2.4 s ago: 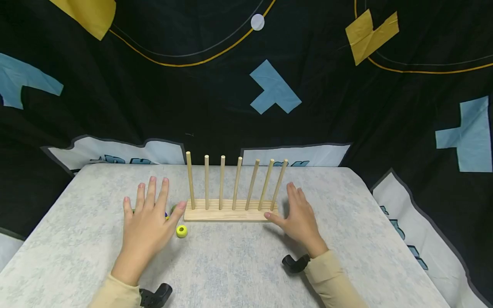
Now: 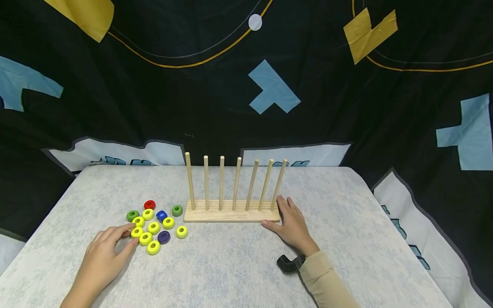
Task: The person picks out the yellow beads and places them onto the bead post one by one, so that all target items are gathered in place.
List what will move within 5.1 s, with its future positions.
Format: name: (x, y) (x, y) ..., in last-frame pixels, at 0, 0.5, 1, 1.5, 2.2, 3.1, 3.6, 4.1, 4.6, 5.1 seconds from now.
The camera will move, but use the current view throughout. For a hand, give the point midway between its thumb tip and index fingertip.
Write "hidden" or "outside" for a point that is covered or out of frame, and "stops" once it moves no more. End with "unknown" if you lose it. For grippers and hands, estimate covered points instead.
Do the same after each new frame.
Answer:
yellow bead: (137, 232) (137, 232) (135, 229) (153, 210) (226, 184) (281, 158) (284, 158) (272, 208) stops
left hand: (133, 232) (138, 230) (136, 228) (154, 209) (228, 185) (280, 159) (284, 159) (286, 159) (281, 168) (245, 174)

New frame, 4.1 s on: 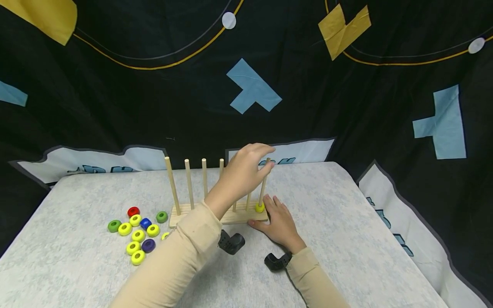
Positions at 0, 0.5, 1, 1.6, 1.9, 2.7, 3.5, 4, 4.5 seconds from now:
yellow bead: (125, 228) (125, 228) (125, 228) hidden hidden (124, 227) (127, 227) (142, 205) (192, 184)
left hand: (269, 158) (263, 167) (226, 175) (178, 194) (152, 195) (124, 221) (126, 225) (141, 204) (189, 185)

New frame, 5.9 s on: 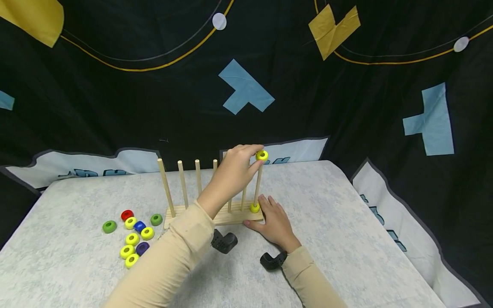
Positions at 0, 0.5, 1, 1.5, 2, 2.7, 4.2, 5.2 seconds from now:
yellow bead: (262, 156) (255, 203) stops
yellow bead: (132, 239) (132, 239) (132, 239) (132, 239) (132, 239) (132, 239) (136, 232) (168, 204)
left hand: (258, 155) (258, 158) (238, 190) (206, 221) (139, 224) (126, 228) (136, 229) (167, 203)

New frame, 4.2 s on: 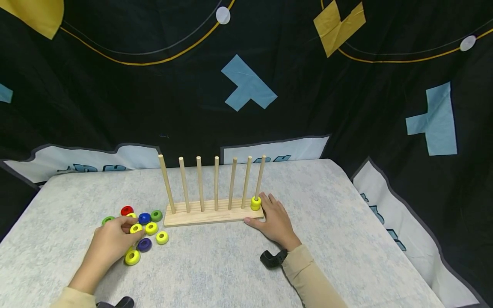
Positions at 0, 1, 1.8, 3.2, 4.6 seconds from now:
yellow bead: (136, 228) (169, 201) (236, 166) (256, 196) (256, 196)
left hand: (136, 225) (168, 200) (234, 167) (261, 153) (177, 220)

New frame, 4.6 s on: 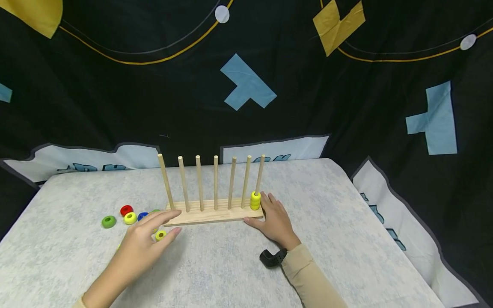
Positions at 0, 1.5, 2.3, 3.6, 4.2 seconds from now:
yellow bead: hidden (126, 247) (122, 239) (216, 186) (258, 155)
left hand: (176, 220) (127, 244) (124, 236) (213, 186) (254, 156)

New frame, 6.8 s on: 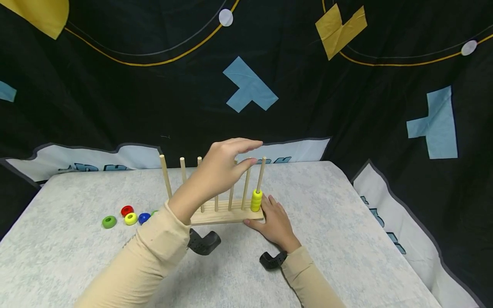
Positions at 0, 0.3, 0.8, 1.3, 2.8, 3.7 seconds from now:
yellow bead: hidden hidden (134, 257) (134, 257) (135, 252) (195, 207)
left hand: (253, 154) (226, 157) (170, 177) (134, 208) (135, 250) (193, 210)

